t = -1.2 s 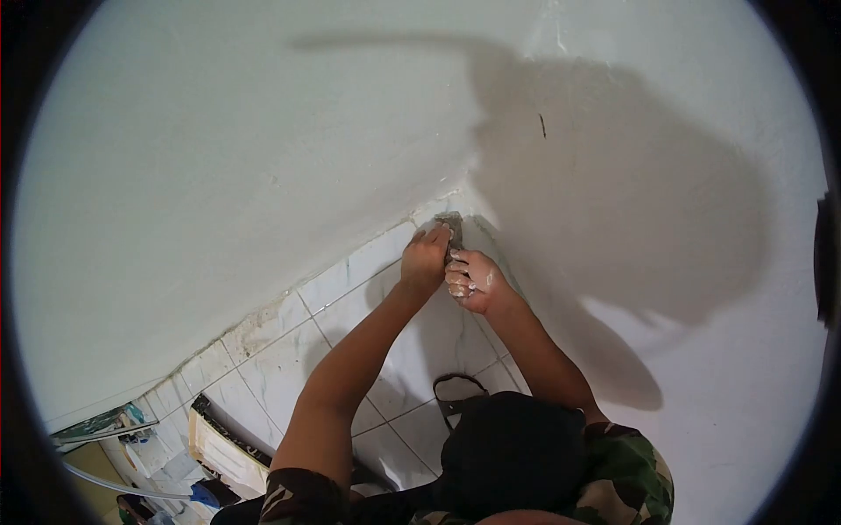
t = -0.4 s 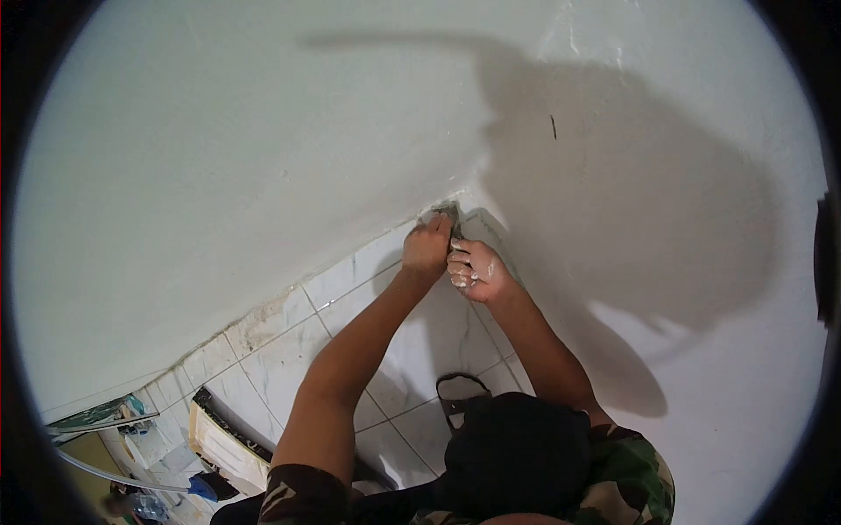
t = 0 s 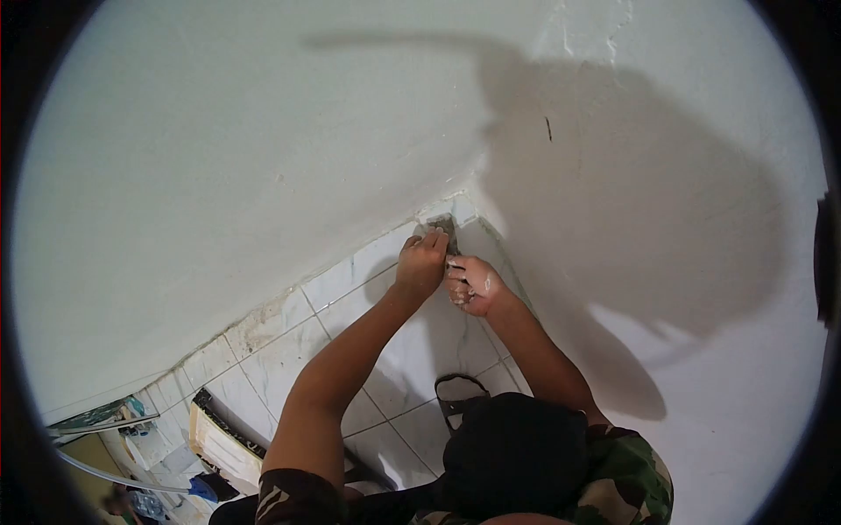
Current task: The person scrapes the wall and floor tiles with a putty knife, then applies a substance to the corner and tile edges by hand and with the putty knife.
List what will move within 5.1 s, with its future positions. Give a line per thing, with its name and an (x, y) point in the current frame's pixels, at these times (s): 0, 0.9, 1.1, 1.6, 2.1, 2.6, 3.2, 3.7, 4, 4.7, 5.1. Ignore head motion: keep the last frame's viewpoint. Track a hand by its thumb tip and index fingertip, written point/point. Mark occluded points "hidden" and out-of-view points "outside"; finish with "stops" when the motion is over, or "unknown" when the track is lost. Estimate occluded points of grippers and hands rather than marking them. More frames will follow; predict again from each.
metal putty knife: (451, 239) (447, 232) (448, 232) (450, 240) (450, 236) (448, 231) (441, 237) (431, 238) (434, 239) (439, 238) (451, 239)
right hand: (449, 257)/(458, 264) (440, 251)/(451, 259) (440, 253)/(452, 261) (443, 259)/(451, 268) (441, 253)/(450, 259) (441, 251)/(450, 258) (435, 257)/(444, 264) (422, 259)/(431, 265) (425, 259)/(432, 266) (428, 253)/(437, 265) (443, 253)/(450, 262)

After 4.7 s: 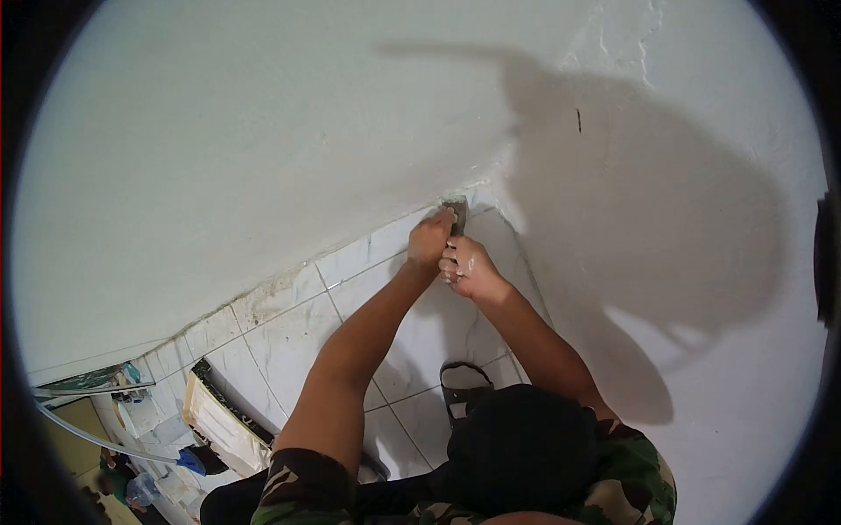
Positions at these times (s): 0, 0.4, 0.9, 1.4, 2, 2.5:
metal putty knife: (459, 223) (471, 225) (473, 216) (480, 215) (480, 219) (483, 211)
left hand: (450, 235)/(451, 219) (458, 232)/(462, 217) (464, 238)/(467, 207) (469, 252)/(472, 210) (459, 256)/(475, 208) (469, 239)/(481, 209)
right hand: (447, 236)/(455, 248) (462, 237)/(468, 246) (469, 230)/(479, 244) (478, 233)/(486, 244) (471, 227)/(467, 236) (470, 217)/(466, 226)

